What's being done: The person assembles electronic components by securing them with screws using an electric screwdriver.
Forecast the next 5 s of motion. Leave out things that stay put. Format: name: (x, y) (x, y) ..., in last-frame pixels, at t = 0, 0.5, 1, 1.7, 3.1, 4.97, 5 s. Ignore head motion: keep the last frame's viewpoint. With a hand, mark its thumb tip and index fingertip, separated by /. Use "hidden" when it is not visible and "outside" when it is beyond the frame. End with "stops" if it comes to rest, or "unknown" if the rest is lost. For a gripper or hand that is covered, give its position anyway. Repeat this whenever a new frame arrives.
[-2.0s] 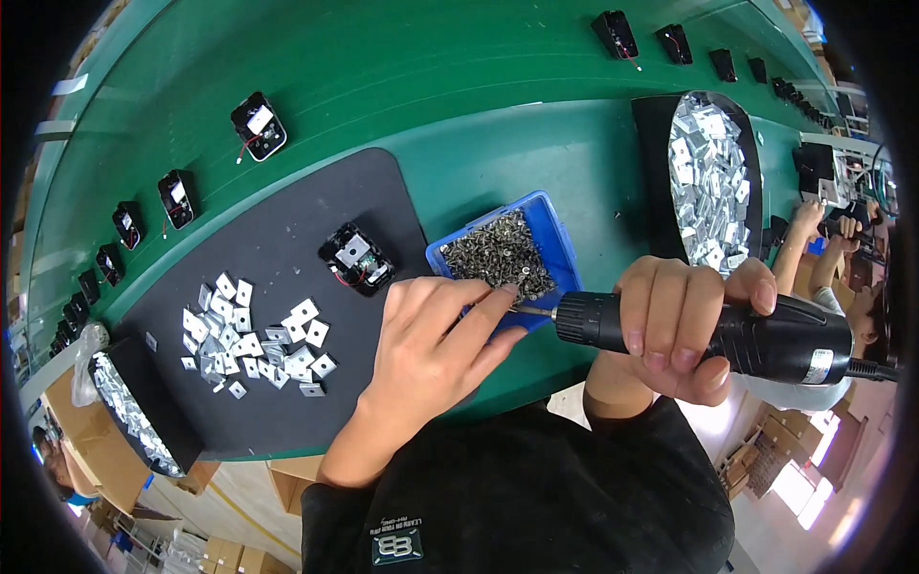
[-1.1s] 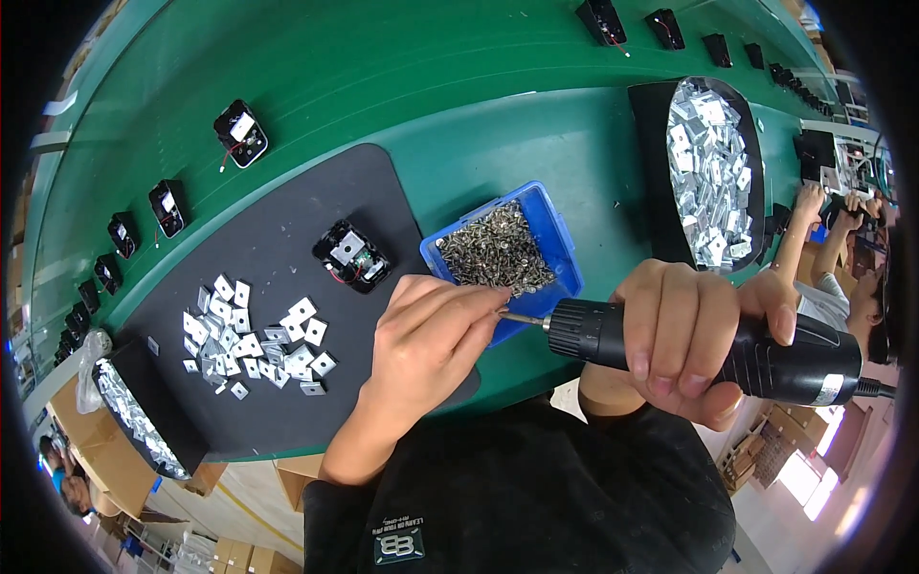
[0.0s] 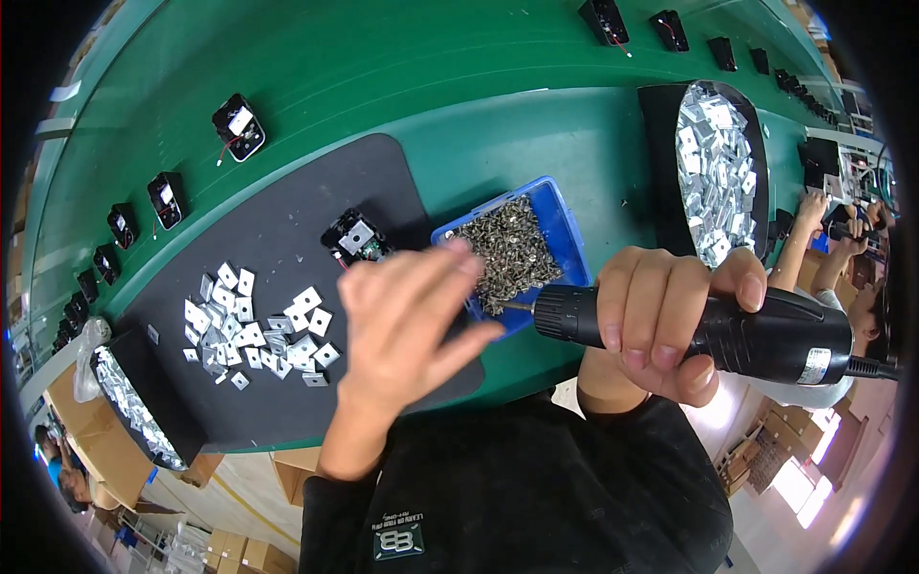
black electric screwdriver: (699, 327) (684, 362) (661, 387) (647, 390) (771, 312) (628, 239) (630, 240)
black electronics housing: (356, 241) (374, 268) (442, 313) (450, 322) (459, 155) (336, 39) (336, 39)
left hand: (483, 320)/(452, 259) (403, 294)/(332, 211) (463, 337)/(424, 264) (472, 348)/(444, 276) (444, 221)/(430, 107) (272, 285)/(254, 273) (272, 286)/(254, 272)
right hand: (696, 396)/(766, 293) (694, 443)/(799, 297) (645, 472)/(759, 367) (612, 462)/(719, 419) (733, 361)/(793, 278) (568, 267)/(620, 147) (565, 269)/(616, 147)

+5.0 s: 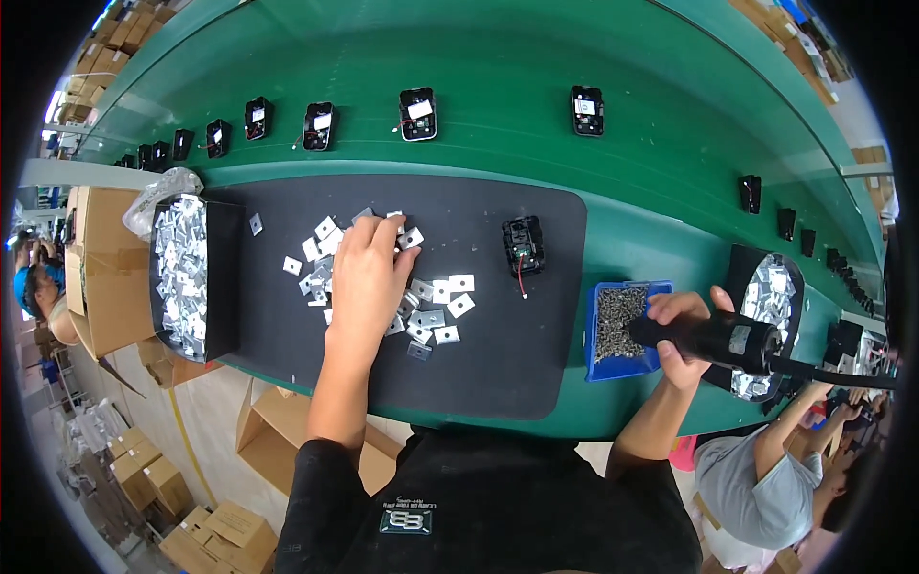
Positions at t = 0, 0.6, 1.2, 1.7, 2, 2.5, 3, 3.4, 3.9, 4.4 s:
black electric screwdriver: (707, 339) (736, 362) (736, 359) (734, 358) (734, 361) (746, 371) (757, 402) stops
small metal plate: (409, 238) (409, 240) (516, 236) (516, 224) (521, 230) (560, 248) stops
left hand: (410, 253)/(403, 233) (414, 251)/(403, 237) (509, 246)/(504, 235) (515, 234)/(505, 217) (513, 235)/(506, 212) (542, 291)/(557, 271) (606, 341)/(605, 341) (623, 345)/(634, 338) (625, 353)/(638, 345) (622, 354)/(636, 344)
right hand: (659, 345)/(719, 277) (720, 366)/(756, 305) (713, 366)/(746, 303) (706, 371)/(735, 303) (703, 373)/(732, 310) (736, 388)/(776, 322) (751, 417)/(798, 365) (765, 437)/(810, 381) (772, 443)/(816, 385) (761, 439)/(816, 388)

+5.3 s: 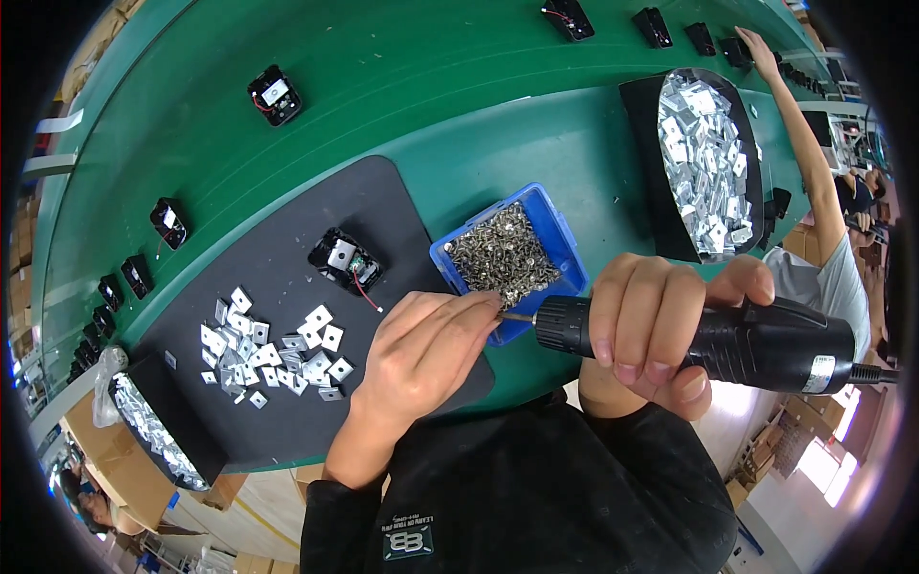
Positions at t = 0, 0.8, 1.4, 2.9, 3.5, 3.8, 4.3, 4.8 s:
black electric screwdriver: (699, 339) (694, 343) (692, 359) (717, 353) (701, 234) (646, 217) (619, 214) (632, 215)
black electronics housing: (345, 261) (363, 271) (476, 338) (518, 329) (347, 88) (338, 91) (321, 96) (321, 96)
black electronics housing: (569, 19) (569, 19) (569, 19) (569, 19) (569, 19) (569, 19) (559, 36) (387, 240)
small metal plate: (340, 254) (356, 262) (470, 315) hidden (348, 82) (338, 85) (321, 91) (321, 91)
left hand: (485, 324)/(490, 301) (401, 297)/(340, 227) (496, 353)/(471, 271) (531, 359)/(518, 260) (363, 130)/(333, 70) (450, 105)/(429, 23) (529, 83)/(525, 23) (407, 272)/(397, 189)
right hand: (691, 404)/(782, 278) (715, 411)/(806, 256) (664, 440)/(772, 303) (611, 396)/(717, 329) (641, 256)/(677, 165) (588, 235)/(609, 163) (560, 236)/(579, 171) (567, 235)/(593, 170)

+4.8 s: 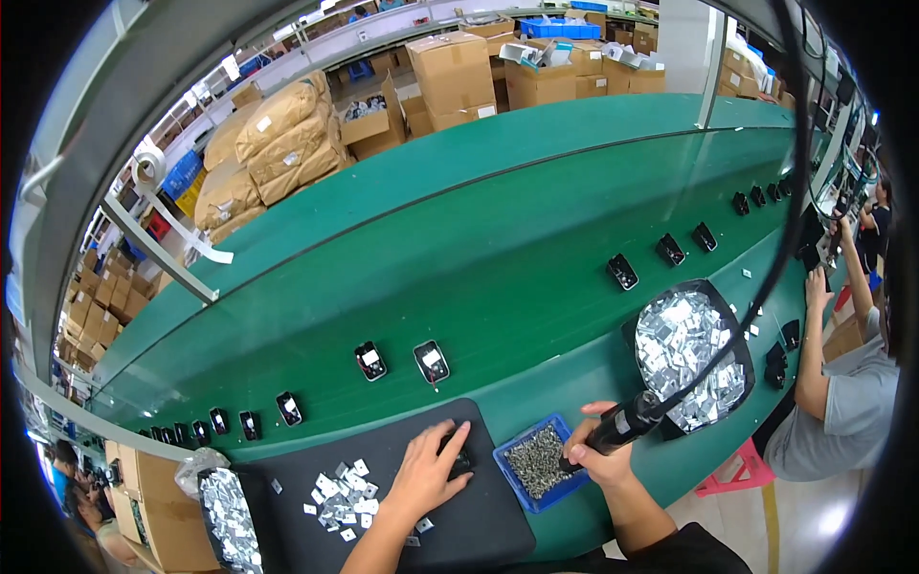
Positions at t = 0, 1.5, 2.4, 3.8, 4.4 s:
black electric screwdriver: (615, 429) (629, 441) (637, 449) (640, 468) (641, 463)
left hand: (469, 478)/(466, 425) (452, 466)/(446, 459) (494, 486)/(491, 466) (546, 494)/(551, 469) (478, 475)/(449, 426)
right hand: (569, 450)/(586, 405) (608, 464)/(620, 410) (632, 473)/(651, 412) (651, 492)/(680, 426) (652, 486)/(676, 420)

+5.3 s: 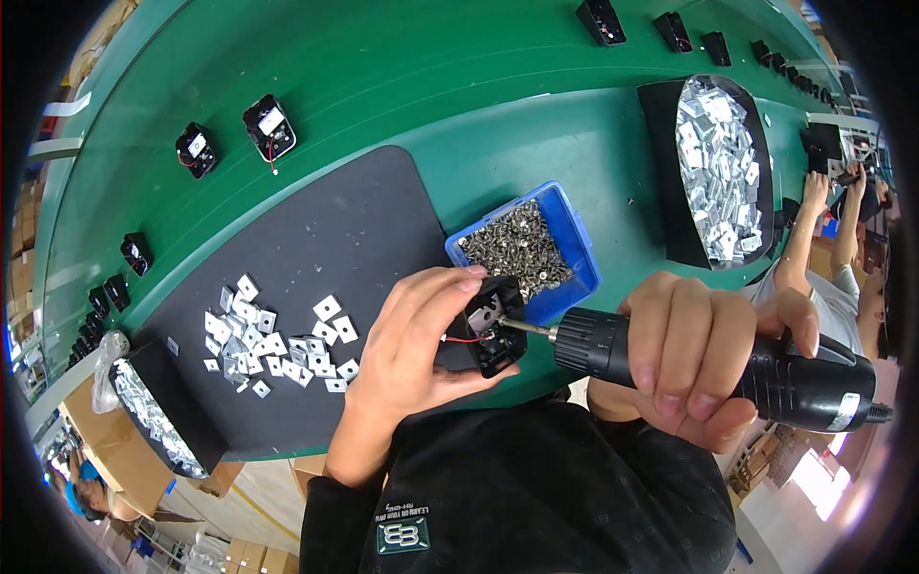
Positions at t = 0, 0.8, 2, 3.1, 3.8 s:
black electric screwdriver: (717, 367) (715, 381) (694, 256) (685, 271) (683, 299)
black electronics housing: (491, 326) (512, 337) (341, 100) stops
small metal plate: (485, 313) (504, 328) hidden (331, 102) (331, 102)
left hand: (508, 356)/(477, 279) (519, 366)/(501, 293) (513, 64)/outside (308, 307)/(272, 286) (296, 315)/(288, 307)
right hand: (738, 449)/(824, 334) (687, 455)/(776, 394) (619, 264)/(665, 197) (669, 272)/(699, 196) (654, 326)/(687, 241)

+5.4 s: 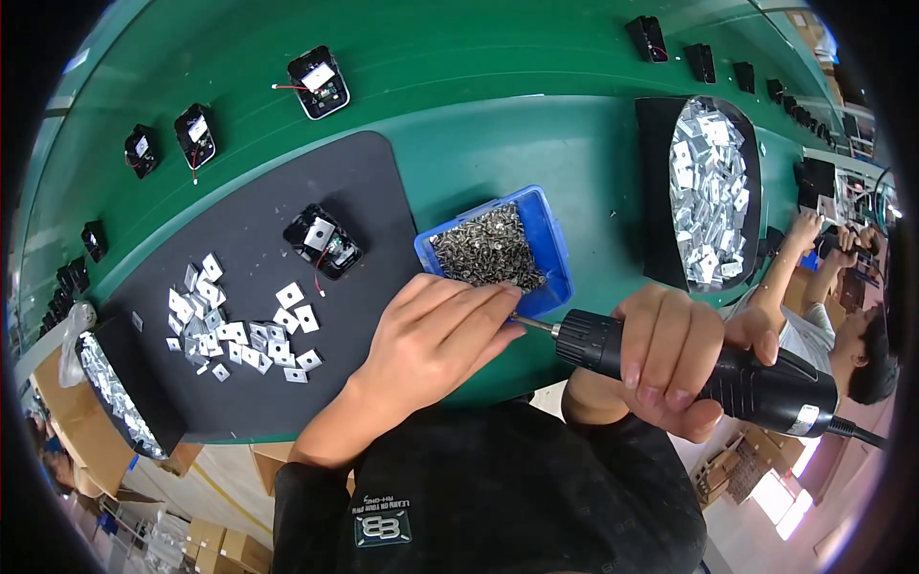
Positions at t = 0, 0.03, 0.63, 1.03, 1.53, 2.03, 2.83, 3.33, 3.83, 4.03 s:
black electric screwdriver: (699, 370) (700, 371) (712, 412) (691, 437) (674, 465) (668, 446) (632, 449) (624, 446) (665, 427) (745, 411)
black electronics housing: (323, 241) (323, 241) (323, 241) (323, 241) (323, 241) (323, 241) (422, 335) (430, 341) (454, 340) (407, 168)
small metal plate: (319, 234) (319, 234) (319, 234) (319, 234) (319, 234) (319, 234) (409, 330) (416, 336) (443, 335) (401, 154)
left hand: (506, 332)/(508, 296) (506, 331)/(509, 297) (499, 376)/(515, 342) (444, 401)/(489, 383) (442, 406)/(486, 379) (393, 330)/(316, 265) (432, 354)/(395, 277) (445, 362)/(416, 290) (457, 362)/(452, 281) (408, 215)/(395, 116)
right hand: (706, 424)/(783, 333) (708, 428)/(785, 338) (741, 479)/(817, 401) (717, 524)/(792, 450) (674, 551)/(759, 512) (666, 530)/(772, 473) (627, 530)/(788, 430) (598, 520)/(733, 467) (643, 510)/(806, 440) (743, 470)/(849, 375)

